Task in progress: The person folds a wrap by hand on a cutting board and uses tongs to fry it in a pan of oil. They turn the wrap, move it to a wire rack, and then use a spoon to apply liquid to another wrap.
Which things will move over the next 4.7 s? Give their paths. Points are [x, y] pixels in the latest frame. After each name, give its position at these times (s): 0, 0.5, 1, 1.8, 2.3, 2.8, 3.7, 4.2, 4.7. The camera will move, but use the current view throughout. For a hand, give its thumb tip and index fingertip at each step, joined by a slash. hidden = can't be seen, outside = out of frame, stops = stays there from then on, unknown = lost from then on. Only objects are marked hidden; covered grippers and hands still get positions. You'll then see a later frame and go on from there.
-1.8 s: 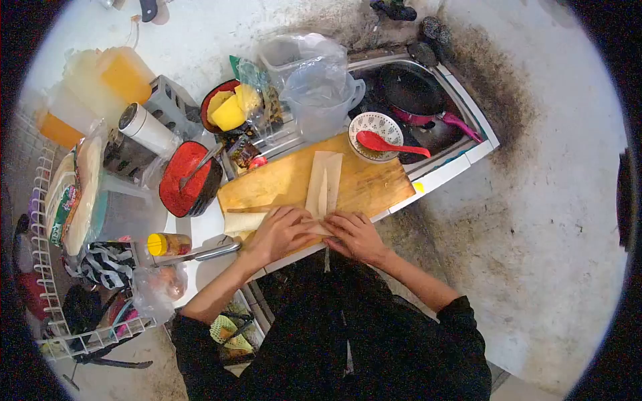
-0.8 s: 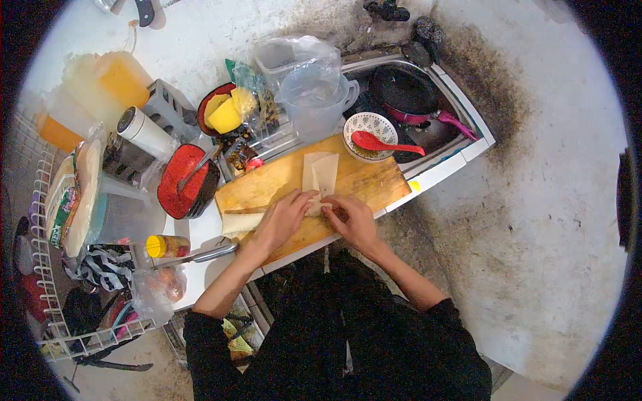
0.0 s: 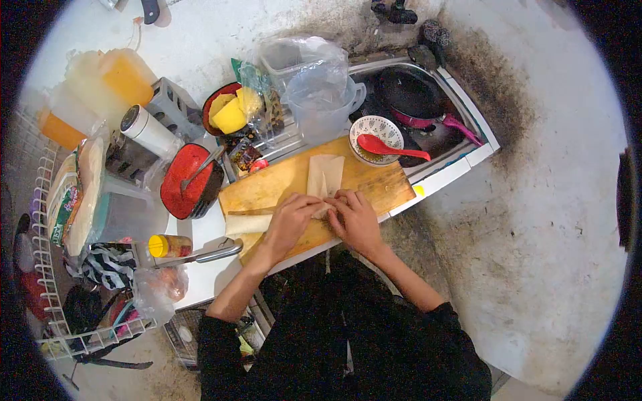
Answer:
square folded filled wrap: [324, 184] [323, 185] [332, 192] [326, 197] [327, 199] [330, 200] [332, 203] [329, 206] [326, 206]
left hand: [312, 212]/[319, 201] [312, 226]/[320, 206] [302, 214]/[311, 203] [303, 204]/[310, 185] [306, 204]/[307, 188] [305, 207]/[316, 195] [312, 216]/[323, 199] [311, 224]/[315, 203] [334, 222]/[318, 197]
right hand: [332, 213]/[331, 200] [335, 220]/[326, 197] [330, 227]/[331, 200] [341, 212]/[342, 195] [330, 190]/[319, 175] [339, 188]/[336, 178] [360, 200]/[338, 187] [361, 218]/[343, 202] [350, 217]/[345, 210]

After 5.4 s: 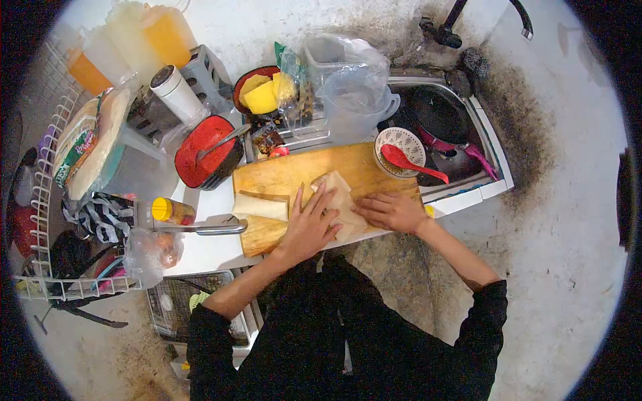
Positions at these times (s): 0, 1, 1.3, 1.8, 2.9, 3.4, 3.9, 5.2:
square folded filled wrap: [340, 206] [338, 196] [338, 193] [333, 193] [329, 187] [316, 182] [300, 171] [304, 176]
left hand: [340, 225]/[334, 213] [333, 220]/[335, 204] [330, 211]/[326, 194] [323, 205]/[328, 188] [314, 204]/[326, 183] [311, 176]/[314, 168] [289, 170]/[291, 168] [288, 173]/[288, 169]
right hand: [373, 223]/[357, 206] [359, 218]/[353, 204] [351, 202]/[352, 195] [347, 208]/[348, 195] [339, 204]/[336, 189] [325, 171]/[323, 171] [314, 161]/[307, 163] [320, 158]/[313, 156]

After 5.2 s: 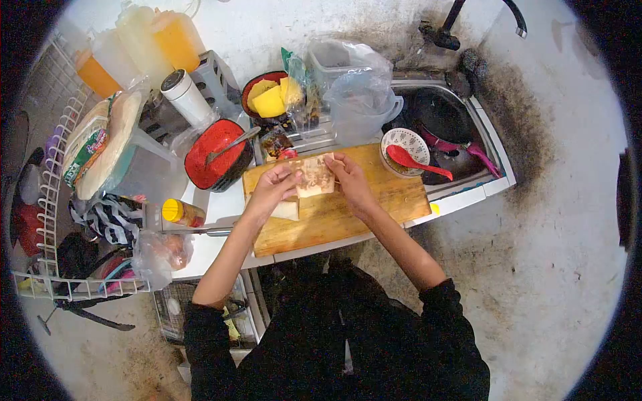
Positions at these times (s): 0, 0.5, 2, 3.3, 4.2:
square folded filled wrap: [314, 175] [308, 175] [306, 176] [307, 172] [285, 174]
left hand: [298, 173]/[298, 170] [296, 171]/[294, 166] [284, 182]/[285, 180] [287, 168]/[297, 168] [242, 187]/[239, 174]
right hand: [329, 158]/[322, 157] [319, 170]/[315, 171] [315, 165]/[309, 167] [322, 169]/[315, 160] [283, 161]/[283, 158]

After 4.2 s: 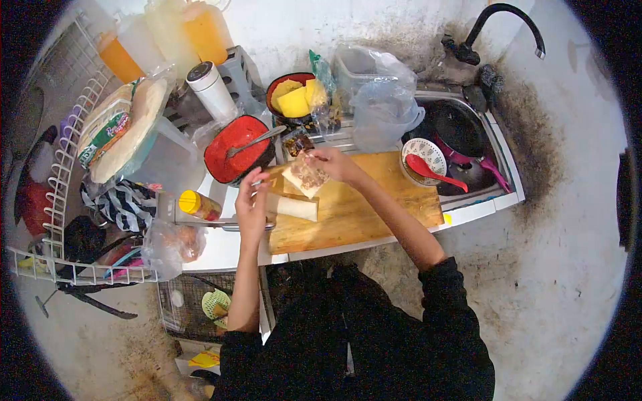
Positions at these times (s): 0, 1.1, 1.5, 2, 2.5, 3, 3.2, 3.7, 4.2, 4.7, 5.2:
square folded filled wrap: [306, 174] [290, 177] stops
black-handled metal tongs: [215, 303] [215, 303] [215, 303] [215, 303] [218, 313] [230, 381] outside outside outside outside outside
left hand: [265, 184]/[262, 171] [265, 213]/[261, 201] [355, 250]/[351, 241] [302, 325]/[305, 322] [334, 364]/[327, 360] outside outside outside outside outside outside
right hand: [306, 161]/[305, 159] [324, 191]/[323, 178] [394, 226]/[389, 213] [273, 323]/[256, 313] [240, 318]/[226, 289] [276, 398]/[257, 378] outside outside outside outside outside

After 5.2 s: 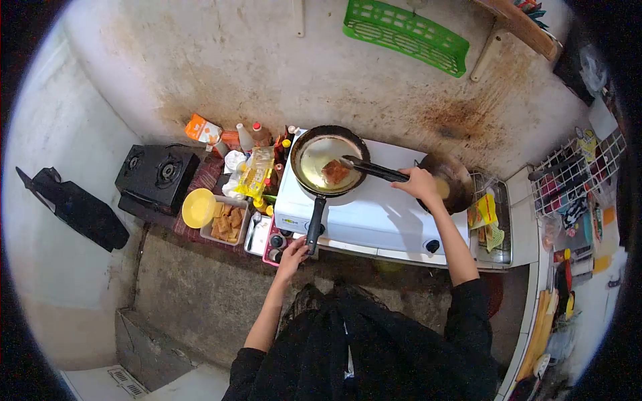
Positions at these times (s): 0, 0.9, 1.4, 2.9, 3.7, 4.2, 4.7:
black-handled metal tongs: [373, 169] [356, 184] [357, 187] [514, 356] [527, 269] [520, 251] [537, 262]
left hand: [306, 246]/[306, 237] [309, 248]/[309, 237] [309, 250]/[309, 237] [440, 348]/[442, 347] [484, 301]/[486, 299] [482, 287]/[481, 286] [495, 295]/[494, 295]
right hand: [394, 187]/[402, 173] [373, 207]/[381, 191] [372, 211]/[380, 195] [480, 374]/[475, 373] [506, 283]/[514, 280] [496, 261]/[508, 259] [508, 279]/[512, 277]

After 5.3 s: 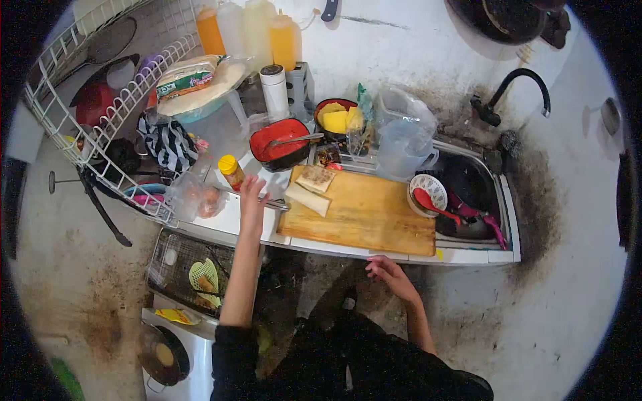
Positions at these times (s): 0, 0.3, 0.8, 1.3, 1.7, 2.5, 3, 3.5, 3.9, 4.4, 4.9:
spice jar with yellow lid: [232, 172] [232, 172] [232, 172] [232, 172] [232, 172] [232, 172] [224, 171] [215, 164] stops
large steel kitchen knife: [266, 200] [266, 200] [266, 200] [266, 200] [266, 200] [266, 200] [246, 197] [264, 194] [369, 201] [374, 203] [374, 203]
left hand: [258, 182]/[250, 173] [271, 155]/[268, 158] [257, 157]/[257, 157] [264, 157]/[263, 157] [256, 156]/[250, 160] [273, 176]/[257, 175] [232, 172]/[213, 157] [214, 162]/[191, 151] [286, 209]/[275, 195] [319, 195]/[316, 180] [310, 233]/[306, 221]
right hand: [376, 269]/[369, 261] [381, 267]/[373, 258] [354, 210]/[356, 192] [338, 178]/[335, 166] [341, 178]/[335, 166] [340, 179]/[337, 167] [267, 209]/[259, 192] [307, 216]/[297, 192] [385, 246]/[388, 229] [379, 230]/[391, 215] [336, 157]/[341, 144]

